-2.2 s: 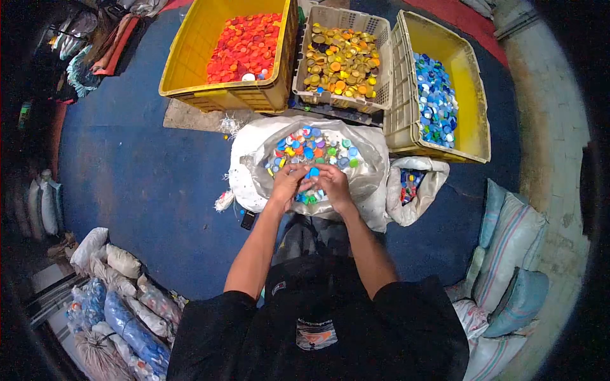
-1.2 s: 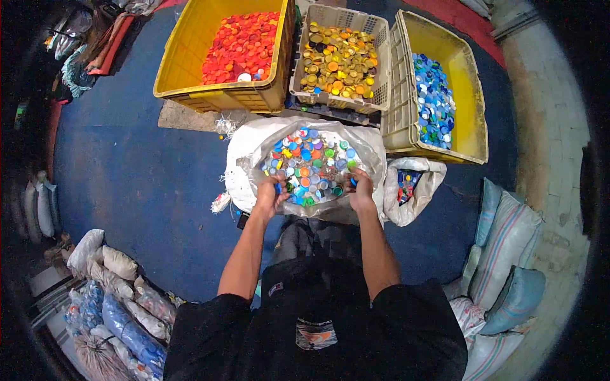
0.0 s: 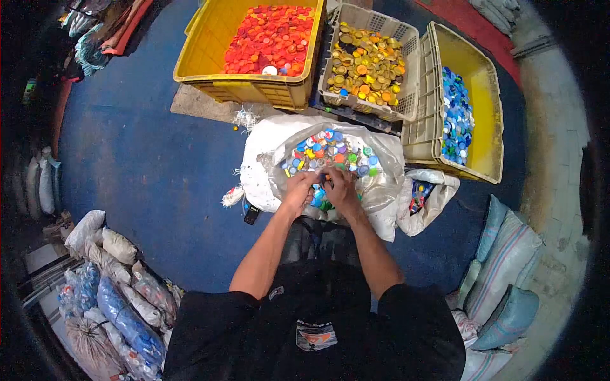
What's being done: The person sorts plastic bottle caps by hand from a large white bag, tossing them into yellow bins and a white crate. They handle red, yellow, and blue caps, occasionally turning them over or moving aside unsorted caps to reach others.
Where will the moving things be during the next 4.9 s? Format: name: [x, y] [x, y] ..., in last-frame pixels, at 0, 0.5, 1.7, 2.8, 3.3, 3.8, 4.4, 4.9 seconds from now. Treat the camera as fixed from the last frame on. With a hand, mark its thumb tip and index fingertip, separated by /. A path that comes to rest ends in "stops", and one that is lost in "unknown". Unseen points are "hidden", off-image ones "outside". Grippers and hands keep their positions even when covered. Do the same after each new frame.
handful of blue bottle caps: [307, 185] [310, 186] [291, 208] [301, 176] [274, 196] [286, 198] [307, 211] [327, 198]
handful of blue bottle caps: [328, 179] [334, 186] [334, 153] [323, 175] [321, 149] [325, 188] [332, 204] [356, 217]
left hand: [316, 171]/[318, 181] [320, 182]/[318, 177] [296, 196]/[297, 195] [310, 180]/[306, 173] [264, 178]/[282, 176] [278, 180]/[294, 174] [315, 196]/[320, 193] [332, 206]/[326, 188]
right hand: [326, 179]/[327, 170] [333, 186]/[333, 177] [330, 156]/[338, 147] [317, 171]/[320, 172] [320, 150]/[318, 142] [320, 178]/[316, 178] [320, 203]/[321, 185] [351, 204]/[350, 203]

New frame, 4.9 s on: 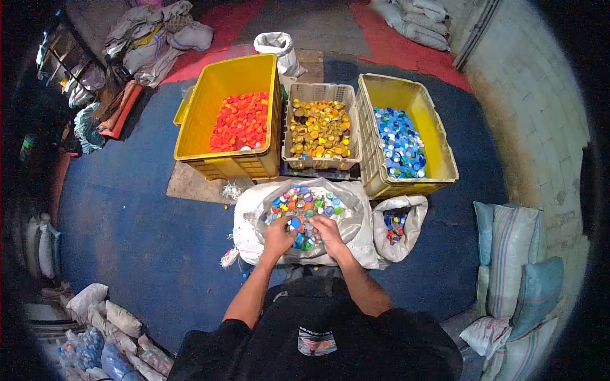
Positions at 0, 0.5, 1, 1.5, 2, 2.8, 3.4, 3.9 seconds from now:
handful of blue bottle caps: [294, 224] [299, 234] [339, 238] [407, 140] hidden hidden hidden hidden
handful of blue bottle caps: [316, 231] [336, 227] [362, 247] [425, 146] hidden hidden hidden hidden
handful of orange and red bottle caps: hidden hidden hidden hidden hidden hidden [299, 201] [326, 225]
left hand: [299, 229]/[291, 217] [298, 223]/[302, 219] [340, 228]/[346, 231] [397, 123]/[405, 137] [304, 243]/[312, 247] [278, 268]/[284, 273] [285, 252]/[288, 255] [290, 211]/[287, 204]
right hand: [309, 222]/[310, 223] [339, 213]/[333, 219] [368, 234]/[360, 240] [454, 150]/[436, 145] [343, 233]/[346, 225] [289, 204]/[281, 198] [296, 205]/[297, 195] [329, 219]/[327, 219]

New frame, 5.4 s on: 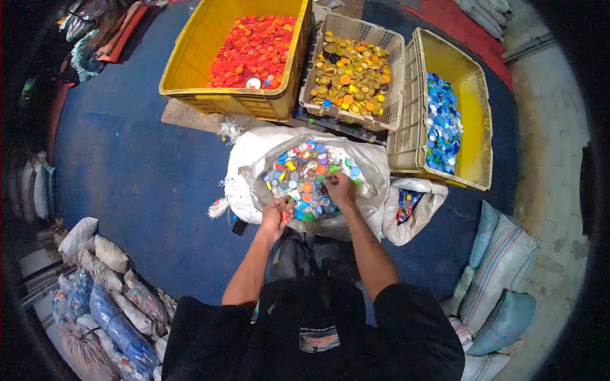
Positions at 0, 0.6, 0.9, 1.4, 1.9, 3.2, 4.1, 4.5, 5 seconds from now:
handful of orange and red bottle caps: [333, 180] [318, 171] [332, 178] [345, 202] [340, 209] [325, 196] [333, 214] [322, 216] [320, 227]
handful of orange bottle caps: [284, 213] [281, 216] [289, 204] [305, 189] [283, 198] [290, 208] [300, 208] [302, 226] [304, 233]
left hand: [286, 205]/[287, 198] [291, 215]/[288, 211] [300, 209]/[292, 200] [309, 194]/[305, 182] [276, 187]/[287, 186] [302, 210]/[293, 203] [310, 198]/[308, 206] [308, 204]/[307, 215] [310, 213]/[312, 222]
right hand: [326, 180]/[331, 177] [320, 171]/[320, 163] [335, 171]/[330, 167] [350, 194]/[342, 189] [346, 199]/[338, 196] [319, 185]/[317, 186] [318, 215]/[326, 196] [313, 217]/[320, 203] [315, 228]/[318, 215]

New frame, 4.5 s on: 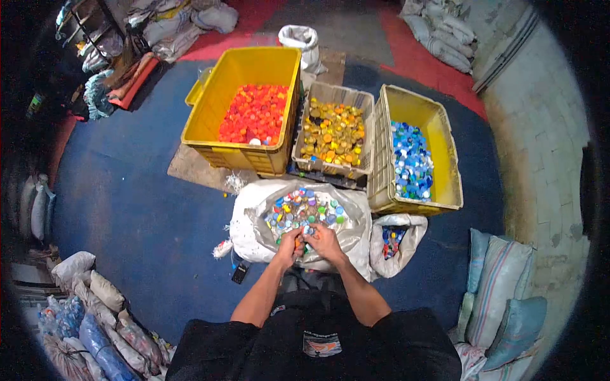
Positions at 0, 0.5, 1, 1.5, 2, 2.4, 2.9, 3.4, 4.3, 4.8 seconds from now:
handful of orange and red bottle caps: [313, 236] [311, 245] [311, 246] [322, 239] [322, 235] [319, 252] [262, 132] hidden hidden hidden
handful of orange bottle caps: [297, 244] [299, 251] [296, 248] [290, 242] [295, 234] [285, 249] [240, 129] hidden hidden hidden
left hand: [301, 227]/[300, 235] [303, 234]/[305, 242] [303, 235]/[301, 238] [291, 231]/[294, 231] [292, 232]/[296, 226] [284, 239]/[287, 239] [224, 132]/[240, 133] [270, 226]/[271, 227] [282, 259]/[284, 263] [277, 261]/[278, 263]
right hand: [306, 236]/[310, 227] [307, 246]/[309, 236] [306, 246]/[309, 235] [317, 234]/[319, 229] [328, 234]/[319, 225] [320, 246]/[317, 241] [302, 146]/[293, 141] [327, 232]/[328, 229] [302, 244]/[299, 239] [296, 244]/[296, 238]

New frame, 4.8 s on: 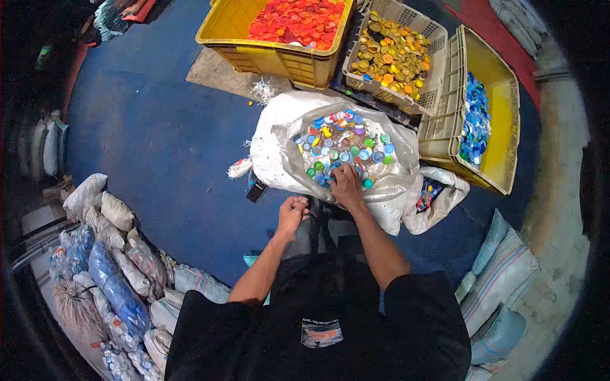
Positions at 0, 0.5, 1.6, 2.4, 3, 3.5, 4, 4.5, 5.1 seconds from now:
handful of blue and teal bottle caps: [335, 174] [375, 187] [370, 187] [345, 167] [365, 168] [367, 175] [371, 172] [338, 175] [323, 175]
handful of light blue bottle caps: hidden [327, 179] [318, 167] [303, 184] [317, 173] [312, 146] [306, 156] [295, 170] [295, 187]
left hand: [305, 200]/[305, 202] [337, 183]/[329, 173] [329, 165]/[321, 159] [312, 181]/[307, 177] [318, 178]/[320, 171] [316, 146]/[313, 147] [303, 145]/[306, 145] [294, 161]/[290, 156] [297, 177]/[295, 173]
right hand: [332, 181]/[334, 173] [383, 180]/[379, 178] [364, 185]/[365, 184] [342, 170]/[341, 160] [358, 165]/[364, 159] [370, 166]/[368, 160] [377, 167]/[374, 157] [330, 175]/[333, 166] [322, 178]/[320, 170]

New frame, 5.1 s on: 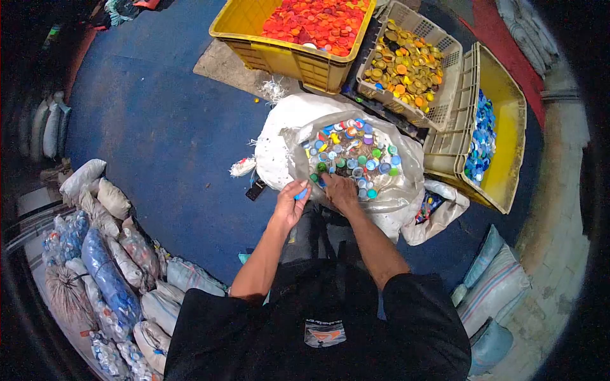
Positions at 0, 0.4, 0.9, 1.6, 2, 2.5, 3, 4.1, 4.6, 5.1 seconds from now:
handful of blue and teal bottle caps: [329, 183] [352, 189] [362, 191] [391, 217] [401, 250] [494, 226] hidden hidden hidden hidden
handful of light blue bottle caps: [300, 193] [308, 191] [311, 185] [356, 200] [379, 223] [504, 220] hidden hidden hidden hidden
handful of grey bottle caps: hidden hidden hidden hidden hidden hidden hidden [385, 173] [362, 183] [327, 191]
left hand: [303, 183]/[301, 179] [311, 181]/[310, 177] [314, 175]/[316, 176] [361, 193]/[362, 188] [386, 217]/[387, 217] [519, 203]/[515, 214] [366, 152]/[371, 158] [337, 182]/[338, 184] [368, 189]/[363, 180] [336, 195]/[332, 186]
right hand: [327, 186]/[326, 178] [350, 173]/[346, 174] [367, 179]/[358, 184] [399, 212]/[389, 199] [409, 245]/[403, 241] [495, 233]/[495, 226] [429, 214]/[427, 211] [376, 174]/[382, 168] [358, 192]/[368, 176] [386, 185]/[392, 179]

